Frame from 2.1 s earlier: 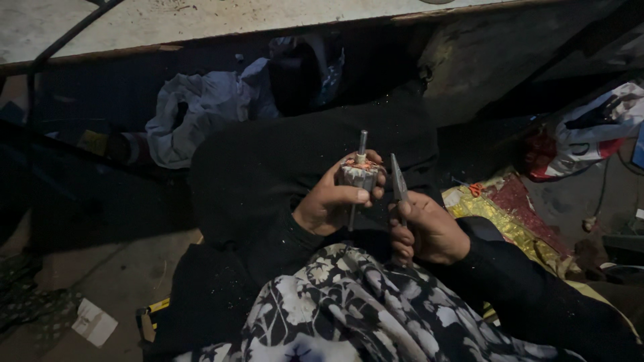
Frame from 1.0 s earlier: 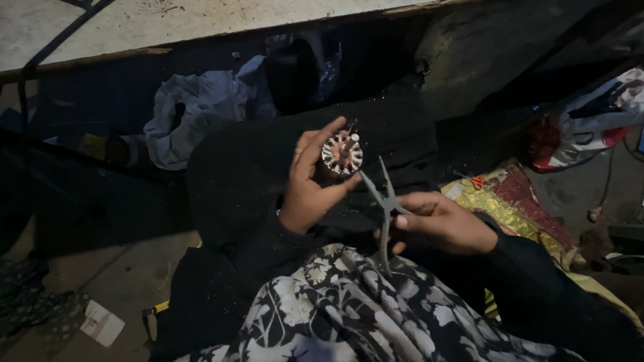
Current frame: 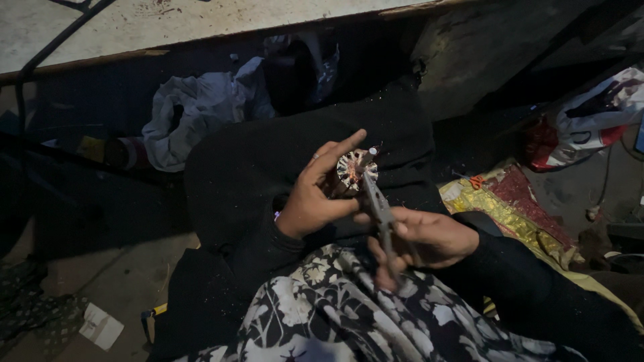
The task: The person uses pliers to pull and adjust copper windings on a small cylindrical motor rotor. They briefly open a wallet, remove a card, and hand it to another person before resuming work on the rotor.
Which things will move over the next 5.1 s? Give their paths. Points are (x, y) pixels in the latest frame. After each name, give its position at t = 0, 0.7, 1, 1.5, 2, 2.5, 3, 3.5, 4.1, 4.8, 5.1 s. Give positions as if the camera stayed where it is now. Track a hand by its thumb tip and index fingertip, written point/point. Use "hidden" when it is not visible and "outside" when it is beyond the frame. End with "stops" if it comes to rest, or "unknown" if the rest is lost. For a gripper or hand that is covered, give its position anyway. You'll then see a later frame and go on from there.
small motor rotor with copper windings: (353, 173) (359, 176) (360, 170) (368, 175) (364, 174) (325, 142) (332, 143) (334, 148) (351, 165) stops
metal needle-nose pliers: (383, 214) (390, 212) (391, 203) (396, 199) (396, 193) (393, 198) (380, 186) (391, 196) (386, 203) (384, 213) (387, 205)
left hand: (357, 206)/(362, 135) (368, 212)/(370, 141) (367, 204)/(364, 130) (373, 202)/(386, 151) (358, 177)/(384, 162) (318, 135)/(335, 132) (353, 164)/(329, 121) (357, 169)/(333, 122) (363, 188)/(355, 140) (366, 197)/(356, 144) (360, 195)/(351, 142)
right hand: (402, 225)/(361, 222) (404, 228)/(370, 235) (388, 221)/(381, 214) (400, 215)/(388, 197) (404, 209)/(390, 188) (397, 209)/(396, 191) (387, 199)/(377, 186) (402, 205)/(392, 200) (396, 206)/(368, 200) (400, 220)/(358, 217) (402, 213)/(365, 217)

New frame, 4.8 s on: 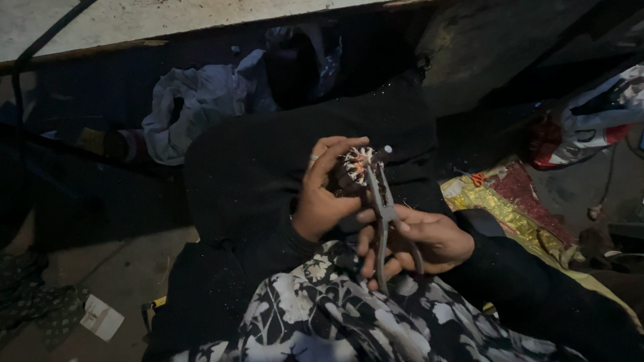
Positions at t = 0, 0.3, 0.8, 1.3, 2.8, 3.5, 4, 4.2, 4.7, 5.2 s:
small motor rotor with copper windings: (355, 168) (352, 166) (361, 164) (370, 167) (347, 147) (364, 167) (361, 169) (366, 164) (358, 154) (362, 158)
metal needle-nose pliers: (387, 213) (390, 205) (397, 192) (402, 185) (397, 198) (397, 208) (395, 205) (399, 195) (401, 192) (393, 190)
left hand: (369, 197)/(360, 143) (363, 195)/(355, 141) (377, 191)/(373, 140) (368, 170)/(383, 148) (354, 162)/(342, 116) (369, 194)/(371, 140) (371, 194)/(373, 140) (373, 191)/(372, 140) (364, 178)/(360, 124) (364, 188)/(368, 127)
right hand: (403, 221)/(361, 217) (405, 213)/(368, 217) (400, 204)/(391, 215) (401, 197)/(391, 205) (401, 215)/(375, 209) (409, 217)/(378, 221) (410, 214)/(377, 221) (408, 206)/(377, 214) (399, 201)/(387, 214) (396, 204)/(383, 211)

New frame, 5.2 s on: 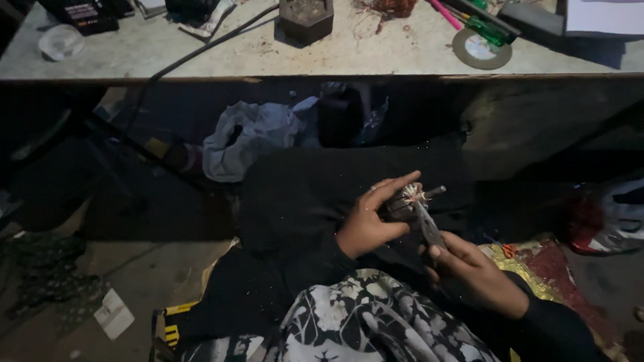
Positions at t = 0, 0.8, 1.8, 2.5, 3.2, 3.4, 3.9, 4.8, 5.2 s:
small motor rotor with copper windings: (408, 200) (399, 217) (396, 206) (397, 215) (397, 209) (403, 210) (376, 188) (391, 193) (408, 209)
metal needle-nose pliers: (433, 234) (427, 239) (425, 223) (423, 250) (427, 257) (423, 248) (404, 261) (429, 222) (421, 216)
left hand: (405, 228)/(417, 173) (401, 239)/(415, 206) (415, 220)/(406, 199) (402, 228)/(413, 200) (395, 203)/(410, 194) (389, 193)/(409, 191) (359, 164)/(391, 182) (397, 215)/(382, 174) (413, 238)/(399, 172)
right hand: (434, 248)/(420, 253) (433, 257)/(418, 252) (439, 251)/(435, 217) (460, 257)/(410, 262) (437, 276)/(422, 284) (425, 271)/(416, 259) (423, 272)/(413, 250) (442, 250)/(431, 223) (435, 226)/(433, 207)

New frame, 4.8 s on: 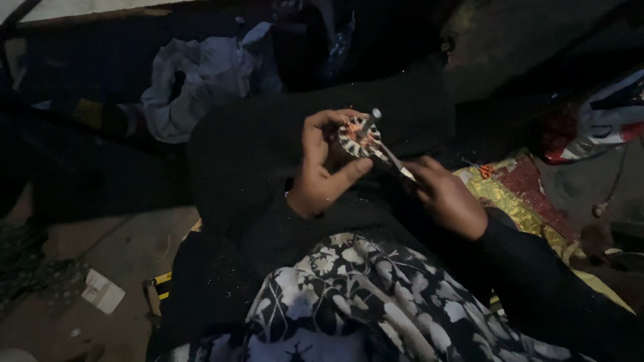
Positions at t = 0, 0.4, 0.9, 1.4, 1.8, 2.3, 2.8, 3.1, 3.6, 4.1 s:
small motor rotor with copper windings: (356, 139) (376, 155) (313, 108) (329, 140) (409, 138) (349, 137) (267, 118) (254, 115) (265, 95) (266, 100)
metal needle-nose pliers: (399, 167) (392, 161) (382, 154) stops
left hand: (365, 163)/(344, 118) (384, 187)/(363, 114) (334, 134)/(313, 75) (362, 156)/(336, 93) (367, 192)/(333, 78) (329, 131)/(357, 102) (231, 113)/(293, 99) (210, 111)/(270, 91) (244, 82)/(275, 84) (245, 89)/(275, 91)
right hand: (414, 193)/(402, 167) (406, 170)/(403, 150) (418, 65)/(418, 35) (353, 165)/(347, 117) (424, 168)/(412, 164) (396, 170)/(377, 142) (334, 215)/(329, 136) (344, 159)/(347, 102) outside outside

